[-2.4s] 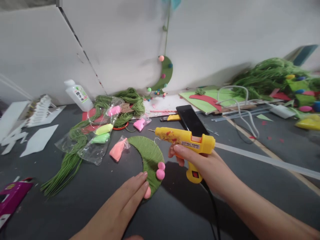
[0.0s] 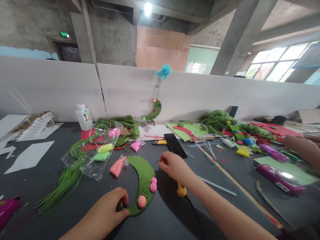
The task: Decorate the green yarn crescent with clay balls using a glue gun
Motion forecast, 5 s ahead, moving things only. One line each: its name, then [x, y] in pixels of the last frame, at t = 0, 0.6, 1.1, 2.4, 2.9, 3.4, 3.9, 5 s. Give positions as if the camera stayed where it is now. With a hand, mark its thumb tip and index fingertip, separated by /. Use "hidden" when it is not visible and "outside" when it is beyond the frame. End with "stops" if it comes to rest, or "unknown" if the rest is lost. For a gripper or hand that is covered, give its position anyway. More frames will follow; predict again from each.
green yarn crescent: [146, 180] [149, 178] [148, 155] [148, 184] [145, 180] stops
left hand: [122, 211]/[126, 208] [123, 203]/[127, 201] [129, 184]/[131, 174] [126, 212]/[121, 220] [122, 166]/[117, 163] unknown
right hand: [160, 163]/[161, 165] [144, 157]/[145, 154] [149, 137]/[150, 138] [142, 158]/[145, 158] [146, 149]/[140, 146] [134, 153]/[131, 154] [131, 163]/[129, 167] [149, 136]/[145, 135]

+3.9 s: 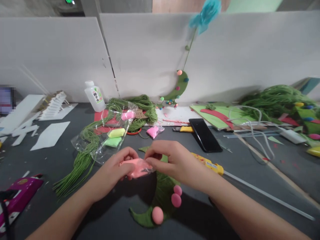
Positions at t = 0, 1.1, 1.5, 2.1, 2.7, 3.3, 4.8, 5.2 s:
bag of coral clay: [137, 167] [135, 159] [133, 165] [133, 165] [133, 165] hidden hidden hidden
bag of yellow clay: [117, 133] [117, 133] [117, 133] [115, 132] [151, 161] [142, 156] [146, 157] [147, 152]
left hand: [135, 165]/[140, 164] [137, 159]/[134, 160] [106, 135]/[109, 133] [108, 130]/[106, 128] [140, 145]/[143, 137] [148, 160]/[145, 147] [145, 152]/[141, 164] [141, 151]/[136, 166]
right hand: [150, 161]/[148, 167] [176, 125]/[171, 121] [166, 129]/[162, 136] [164, 140]/[162, 148] [158, 145]/[154, 148] [156, 151]/[154, 156] [148, 157]/[150, 161] [159, 148]/[162, 153]

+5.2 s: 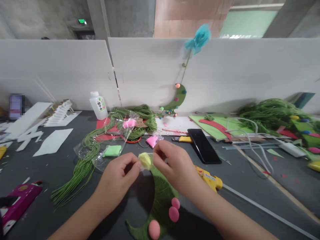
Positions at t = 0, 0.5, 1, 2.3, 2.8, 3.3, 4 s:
bag of coral clay: hidden [133, 164] [131, 145] stops
bag of yellow clay: [145, 161] [167, 139] [141, 169] [140, 173] [141, 179] [138, 171] [138, 175]
left hand: [139, 160]/[134, 174] [131, 165]/[129, 163] [150, 175]/[143, 158] [135, 177]/[143, 163] [138, 181]/[143, 173] [141, 175]/[141, 171] [143, 162]/[146, 167]
right hand: [157, 157]/[159, 162] [178, 136]/[180, 139] [152, 163]/[154, 167] [153, 174]/[142, 172] [148, 183]/[143, 177] [147, 168]/[150, 168] [149, 168]/[143, 167]

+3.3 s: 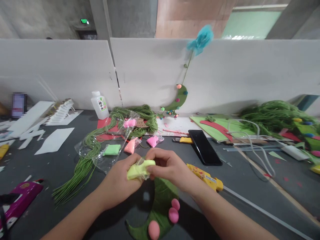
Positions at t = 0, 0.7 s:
left hand: [141, 176]/[141, 171] [143, 163]/[146, 167]

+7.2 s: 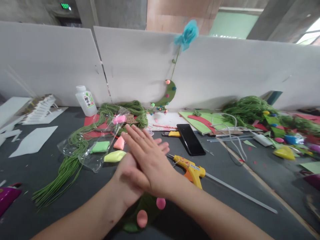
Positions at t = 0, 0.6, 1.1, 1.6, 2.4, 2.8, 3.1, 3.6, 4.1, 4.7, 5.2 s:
yellow hot glue gun: [191, 169] [191, 169] [191, 169] [198, 176] [207, 161] [195, 132] [175, 144] [180, 149] [176, 156] stops
small yellow clay ball: hidden hidden hidden [116, 169] [143, 169] [138, 148] [127, 145] [134, 153] [137, 154] stops
right hand: [116, 175]/[119, 136] [112, 182]/[116, 136] [132, 150]/[134, 127] [196, 172]/[213, 197] [200, 169]/[198, 162] [181, 146]/[178, 139] [165, 156]/[160, 154] [167, 158]/[161, 155] [165, 164]/[163, 170] [164, 164]/[166, 173] [163, 165]/[166, 173]

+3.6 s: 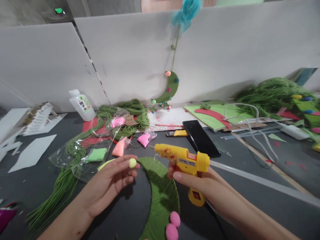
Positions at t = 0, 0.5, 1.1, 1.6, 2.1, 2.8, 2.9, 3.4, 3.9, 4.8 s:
yellow hot glue gun: [187, 162] [183, 174] [182, 176] [183, 176] [185, 179] [185, 178] [185, 179] [186, 180] [194, 164] [183, 163]
small yellow clay ball: [133, 163] [135, 165] [136, 167] [136, 167] [136, 168] [135, 167] [135, 166] [135, 167] [130, 160] [142, 158]
left hand: [131, 164]/[135, 158] [135, 167]/[136, 161] [136, 169]/[137, 163] [136, 169]/[137, 164] [137, 169]/[138, 163] [136, 169]/[136, 163] [135, 168]/[136, 163] [136, 169]/[136, 163] [134, 164]/[132, 158] [141, 160]/[145, 160]
right hand: [171, 171]/[164, 165] [168, 182]/[168, 187] [167, 181]/[172, 193] [167, 183]/[171, 192] [166, 187]/[163, 188] [166, 184]/[164, 189] [166, 185]/[163, 188] [166, 187]/[158, 183] [172, 165]/[168, 164] [168, 165]/[167, 171]

